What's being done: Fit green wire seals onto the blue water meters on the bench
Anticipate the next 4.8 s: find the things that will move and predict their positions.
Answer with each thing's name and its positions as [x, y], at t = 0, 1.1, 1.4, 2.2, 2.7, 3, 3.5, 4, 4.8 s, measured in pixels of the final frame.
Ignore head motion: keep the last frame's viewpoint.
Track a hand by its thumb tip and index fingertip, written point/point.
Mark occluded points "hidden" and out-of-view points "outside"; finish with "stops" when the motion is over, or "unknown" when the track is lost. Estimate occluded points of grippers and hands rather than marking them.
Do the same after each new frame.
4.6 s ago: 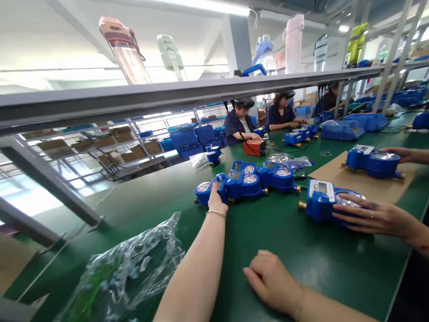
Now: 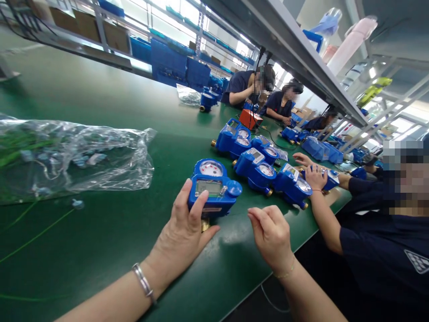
blue water meter: [212, 191] [210, 194] [197, 193] [173, 189] stops
green wire seal with pale blue lock: [251, 213] [228, 224] [219, 215] [235, 229] [248, 269] [253, 261] [234, 212] [216, 220] [207, 231]
left hand: [214, 223]/[207, 194] [201, 221]/[204, 192] [192, 225]/[191, 198] [193, 256]/[199, 245] [210, 261]/[224, 255] [211, 257]/[218, 266] [201, 283]/[215, 293] [194, 240]/[197, 230] [193, 241]/[191, 228]
right hand: [254, 218]/[249, 212] [231, 226]/[228, 222] [222, 224]/[218, 216] [236, 235]/[233, 222] [245, 273]/[242, 259] [261, 263]/[258, 257] [240, 211]/[237, 200] [220, 225]/[219, 212] [212, 239]/[213, 223]

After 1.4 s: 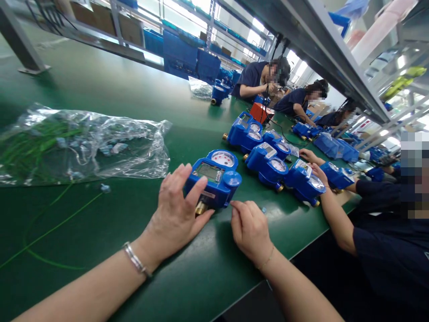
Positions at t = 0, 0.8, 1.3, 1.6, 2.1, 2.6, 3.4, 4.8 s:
blue water meter: [213, 182] [191, 177] stops
green wire seal with pale blue lock: [232, 205] [247, 219] [260, 257] [263, 251] [248, 203] [231, 209] [223, 218] [217, 223]
left hand: [207, 212]/[207, 186] [207, 241]/[212, 232] [224, 247]/[237, 242] [225, 243]/[231, 252] [218, 265]/[231, 276] [210, 226]/[212, 217] [209, 227]/[208, 214] [205, 219]/[204, 208]
right hand: [235, 213]/[230, 206] [248, 225]/[245, 212] [256, 261]/[254, 248] [272, 253]/[268, 247] [254, 201]/[251, 191] [235, 214]/[233, 202] [228, 226]/[228, 212] [218, 235]/[230, 204]

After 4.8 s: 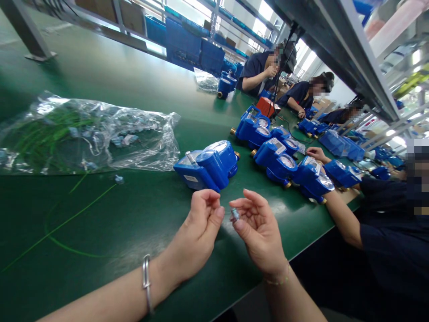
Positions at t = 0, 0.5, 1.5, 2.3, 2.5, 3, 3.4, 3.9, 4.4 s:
green wire seal with pale blue lock: [234, 215] [231, 216] [230, 215] [230, 217] [228, 215] [231, 213] [228, 218] [222, 218] [222, 217]
left hand: [220, 210]/[219, 199] [222, 215]/[226, 205] [229, 213]/[233, 214] [228, 213]/[234, 221] [228, 211]/[232, 221] [225, 212]/[225, 201] [228, 215]/[225, 237] [221, 210]/[221, 228] [223, 206]/[221, 228]
right hand: [236, 226]/[247, 197] [235, 227]/[247, 195] [235, 223]/[229, 218] [233, 219]/[226, 225] [229, 225]/[225, 218] [236, 214]/[234, 228] [231, 229]/[228, 235] [226, 224]/[222, 224] [226, 223]/[222, 220]

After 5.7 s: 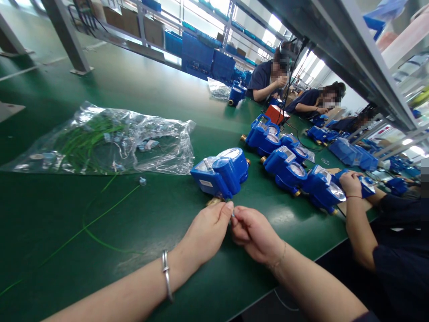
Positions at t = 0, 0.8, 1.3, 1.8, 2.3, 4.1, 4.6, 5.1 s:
blue water meter: [221, 175] [221, 175] [221, 175] [220, 174] [224, 175] [235, 178] stops
green wire seal with pale blue lock: [233, 215] [232, 209] [231, 206] [223, 203] hidden hidden hidden hidden
green wire seal with pale blue lock: [142, 182] [142, 182] [142, 182] [142, 182] [142, 182] hidden [291, 200] [265, 224]
left hand: [233, 204]/[234, 222] [231, 200]/[233, 216] [233, 196]/[231, 216] [209, 182]/[209, 205] unknown
right hand: [236, 213]/[232, 228] [234, 213]/[231, 213] [232, 206]/[235, 214] [244, 198]/[241, 202] [237, 185]/[248, 167] [263, 241]/[233, 235] [325, 211]/[316, 210] [293, 230]/[284, 228]

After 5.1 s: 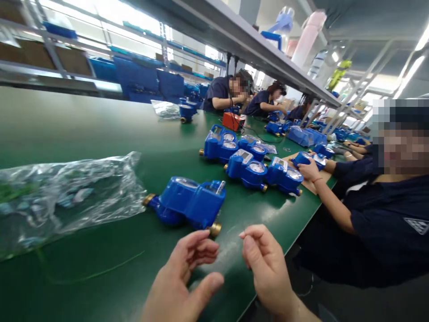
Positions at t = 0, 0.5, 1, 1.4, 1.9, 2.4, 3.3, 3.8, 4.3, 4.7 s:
green wire seal with pale blue lock: [240, 236] [220, 259] [218, 255] [220, 226] [216, 222] [217, 223] [217, 225] [216, 229] [214, 236] [239, 241]
right hand: [248, 238]/[241, 239] [223, 275]/[218, 260] [225, 262]/[220, 257] [221, 221]/[222, 221] [214, 219]/[212, 221] [217, 216]/[215, 217] [219, 220]/[217, 222] [215, 226]/[218, 230] [216, 232]/[206, 218] [235, 249]/[234, 238]

